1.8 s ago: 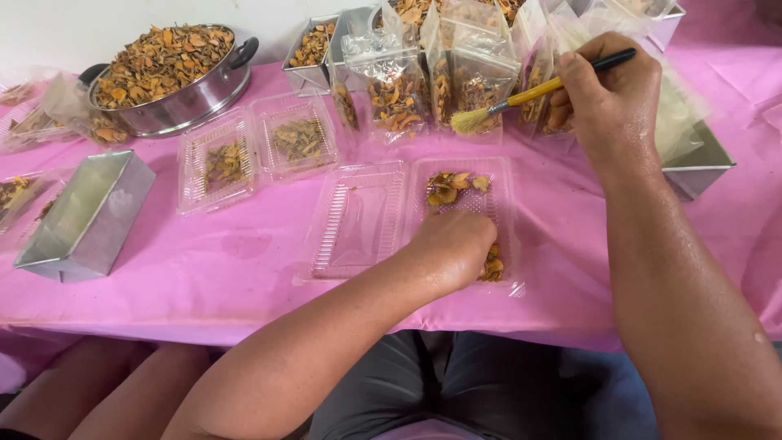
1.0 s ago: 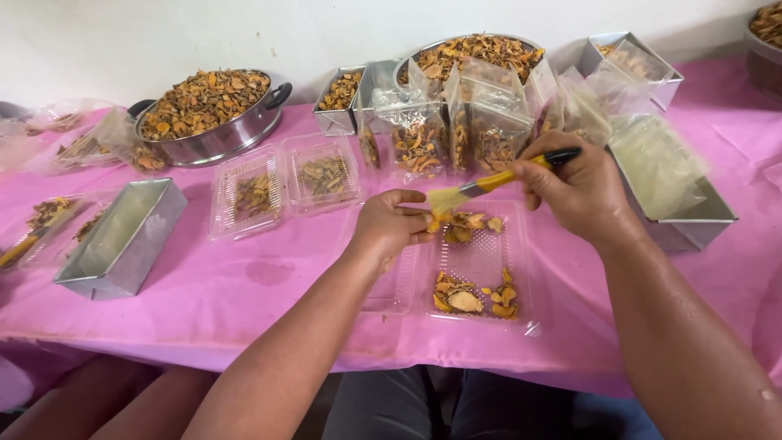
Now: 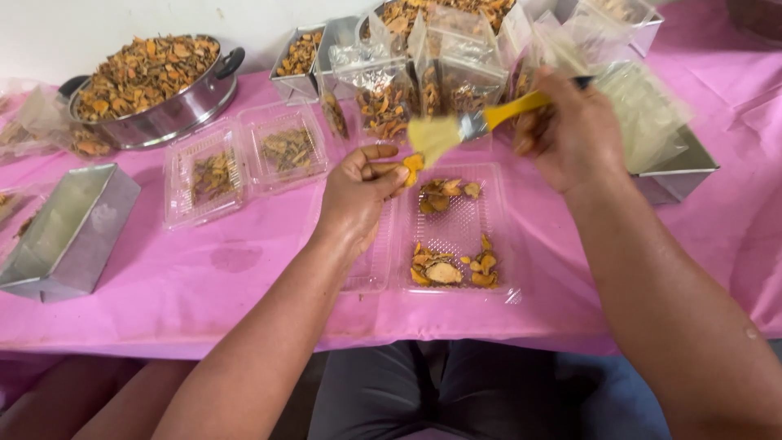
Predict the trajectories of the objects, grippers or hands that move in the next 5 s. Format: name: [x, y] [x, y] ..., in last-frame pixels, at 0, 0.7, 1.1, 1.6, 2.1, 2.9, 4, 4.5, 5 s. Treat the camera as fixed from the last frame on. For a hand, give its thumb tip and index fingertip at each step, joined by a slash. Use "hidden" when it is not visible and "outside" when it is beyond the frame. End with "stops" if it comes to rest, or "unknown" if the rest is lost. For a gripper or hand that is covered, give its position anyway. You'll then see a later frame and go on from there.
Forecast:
yellow-handled paintbrush: [503, 112] [540, 86] [535, 90] [540, 83] [514, 99] [550, 74] [545, 78] [548, 78] [514, 131]
large pale oval dried slice: [444, 274] [444, 274] [448, 264] [455, 251] [412, 181] hidden hidden hidden hidden
light orange dried slice: hidden hidden hidden hidden hidden hidden hidden [469, 245] [441, 211]
left hand: [404, 176]/[397, 154] [427, 199]/[448, 191] [414, 274]/[441, 268] [447, 241]/[464, 242] [402, 187]/[401, 158] [439, 170]/[451, 175] [483, 279]/[472, 270] [468, 268]/[466, 260] [442, 212]/[436, 204]
right hand: [540, 73]/[541, 88] [581, 47]/[597, 73] [574, 50]/[586, 73] [582, 42]/[592, 63] [541, 57]/[540, 84] [594, 39]/[578, 62] [593, 41]/[574, 59] [596, 39]/[576, 60] [539, 77]/[544, 90]

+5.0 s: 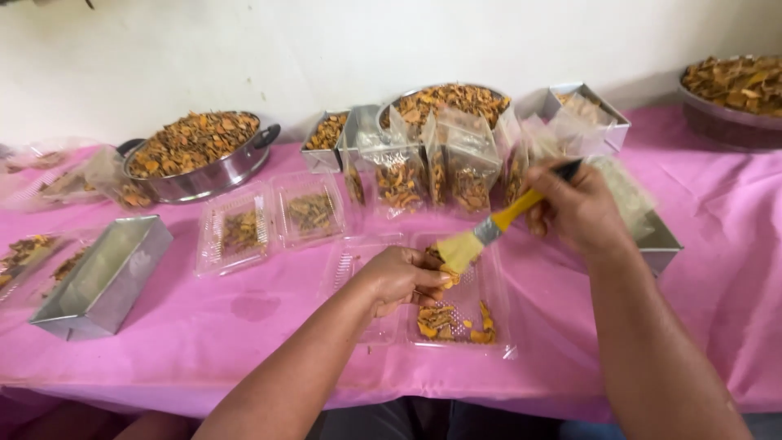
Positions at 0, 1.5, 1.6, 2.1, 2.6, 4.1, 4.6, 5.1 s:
yellow-handled paintbrush: [511, 214] [505, 221] [499, 208] [530, 188] [530, 187] [531, 186] [536, 182] [503, 231]
light orange dried slice: [448, 277] [424, 243] [425, 241] hidden hidden hidden hidden hidden
curled orange dried slice: hidden [481, 337] [481, 337] [481, 337] [481, 337] hidden [455, 309] [432, 277]
left hand: [449, 279]/[444, 272] [422, 250]/[422, 237] [424, 248]/[424, 236] [425, 253]/[433, 247] [432, 257]/[433, 273] [468, 333]/[500, 347] [456, 308]/[463, 300] [429, 279]/[429, 270]
right hand: [530, 174]/[534, 184] [515, 169]/[519, 183] [516, 166]/[512, 187] [557, 153]/[558, 172] [556, 152]/[553, 170] [554, 153]/[551, 175] [563, 149]/[562, 172] [506, 191]/[511, 210]

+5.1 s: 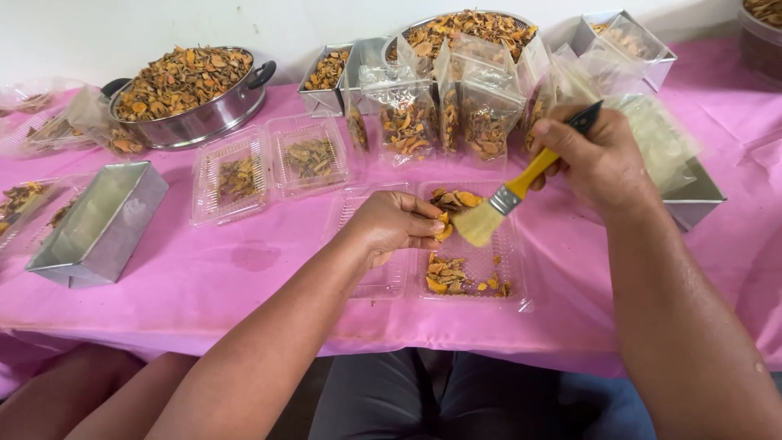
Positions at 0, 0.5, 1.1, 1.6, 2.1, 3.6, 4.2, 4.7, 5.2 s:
yellow-handled paintbrush: [528, 176] [511, 173] [519, 157] [527, 150] [549, 129] [573, 119] [569, 119] [571, 117] [577, 114]
curled orange dried slice: [444, 227] [439, 234] [449, 230] [433, 202] [447, 189] hidden hidden hidden hidden
left hand: [441, 229]/[440, 220] [437, 228]/[432, 192] [444, 231]/[416, 147] [433, 204]/[385, 133] [446, 189]/[415, 130] [484, 234]/[482, 242] [474, 266]/[486, 274] [476, 269]/[504, 294] [464, 186]/[468, 184]
right hand: [535, 128]/[538, 151] [534, 123]/[526, 146] [548, 101]/[541, 135] [553, 102]/[546, 128] [580, 95]/[584, 113] [608, 83]/[604, 109] [606, 79]/[599, 108] [607, 79]/[600, 106] [618, 77]/[606, 99]

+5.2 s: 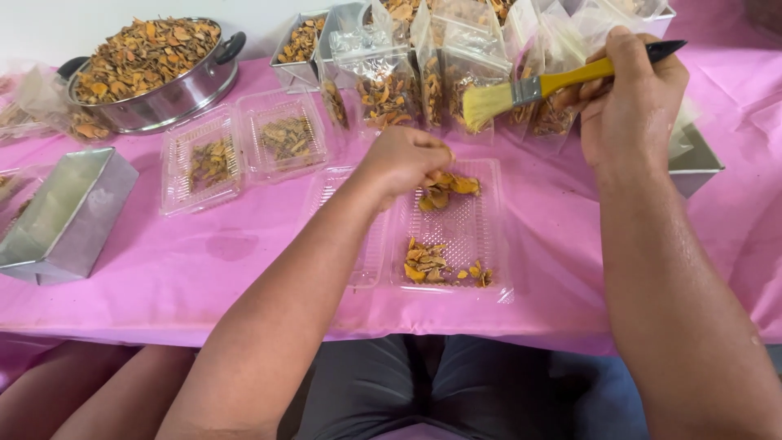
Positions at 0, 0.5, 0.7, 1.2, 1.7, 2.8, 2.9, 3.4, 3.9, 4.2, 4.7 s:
yellow-handled paintbrush: [568, 78] [555, 91] [556, 90] [545, 95] [547, 93] [511, 135] [503, 154] [515, 161] [519, 148] [520, 152] [503, 146]
curled tan dried slice: hidden hidden hidden hidden hidden [440, 224] [436, 225] [432, 212] [426, 210] stops
left hand: [448, 163]/[453, 160] [427, 160]/[435, 161] [426, 169]/[435, 172] [402, 263]/[419, 276] [426, 269]/[431, 245] [435, 235]/[432, 199] [433, 231]/[427, 191] [427, 225]/[419, 193] [421, 222]/[412, 194] [422, 220]/[405, 186] [413, 211]/[408, 184]
right hand: [613, 33]/[600, 59] [590, 41]/[590, 73] [591, 41]/[592, 68] [576, 47]/[580, 78] [578, 46]/[579, 79] [531, 76]/[537, 95] [508, 98]/[516, 120] [516, 102]/[523, 125] [541, 87]/[543, 111] [537, 89]/[537, 117] [524, 84]/[517, 119]

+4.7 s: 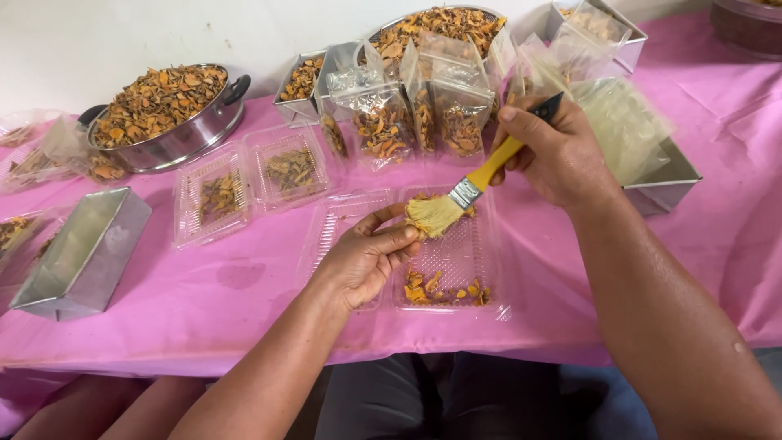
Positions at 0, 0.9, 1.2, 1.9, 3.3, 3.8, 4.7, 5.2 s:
yellow-handled paintbrush: [487, 170] [503, 155] [497, 155] [488, 150] [534, 120] [485, 167] [467, 204] [466, 204]
left hand: [409, 234]/[404, 209] [419, 235]/[393, 181] [416, 244]/[397, 178] [419, 233]/[384, 174] [459, 210]/[461, 212] [410, 285]/[438, 268] [428, 290]/[432, 302] [433, 281]/[441, 292]
right hand: [501, 114]/[498, 145] [525, 103]/[511, 131] [518, 96]/[507, 130] [517, 87]/[505, 121] [563, 70]/[554, 93] [492, 132]/[503, 125] [462, 176]/[458, 182] [460, 175]/[456, 186]

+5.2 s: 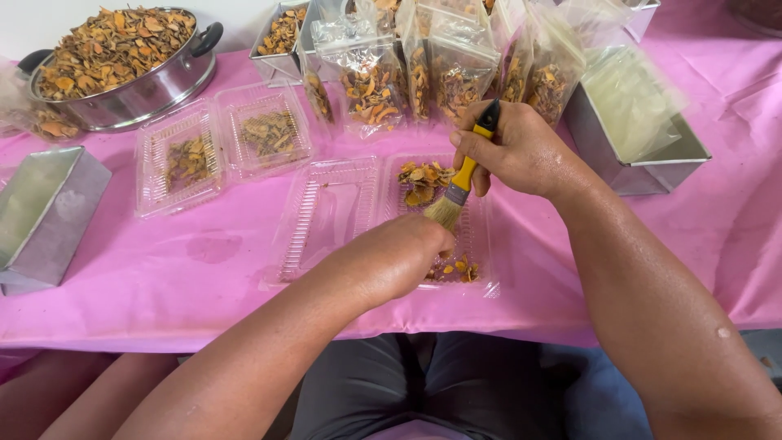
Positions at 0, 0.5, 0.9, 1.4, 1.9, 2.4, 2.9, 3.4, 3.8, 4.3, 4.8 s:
yellow-handled paintbrush: [464, 174] [462, 172] [462, 173] [460, 172] [459, 168] [463, 163] [463, 162] [467, 160] [477, 135] [485, 115] [507, 107]
small tan dried slice: hidden hidden hidden hidden hidden hidden hidden [431, 216] [396, 197] [386, 179] [393, 169]
left hand: [426, 255]/[433, 268] [407, 259]/[411, 268] [397, 256]/[408, 268] [402, 253]/[410, 263] [407, 253]/[413, 267] [419, 251]/[423, 259] [435, 278]/[436, 270] [420, 224]/[424, 214] [392, 194]/[402, 195] [379, 184]/[386, 183] [391, 171]/[395, 170]
right hand: [459, 142]/[455, 153] [459, 141]/[453, 149] [457, 140]/[453, 147] [457, 140]/[452, 133] [452, 135]/[450, 140] [459, 128]/[455, 140] [454, 126]/[458, 141] [462, 123]/[465, 135] [500, 103]/[496, 114] [499, 77]/[495, 90] [528, 55]/[524, 69]

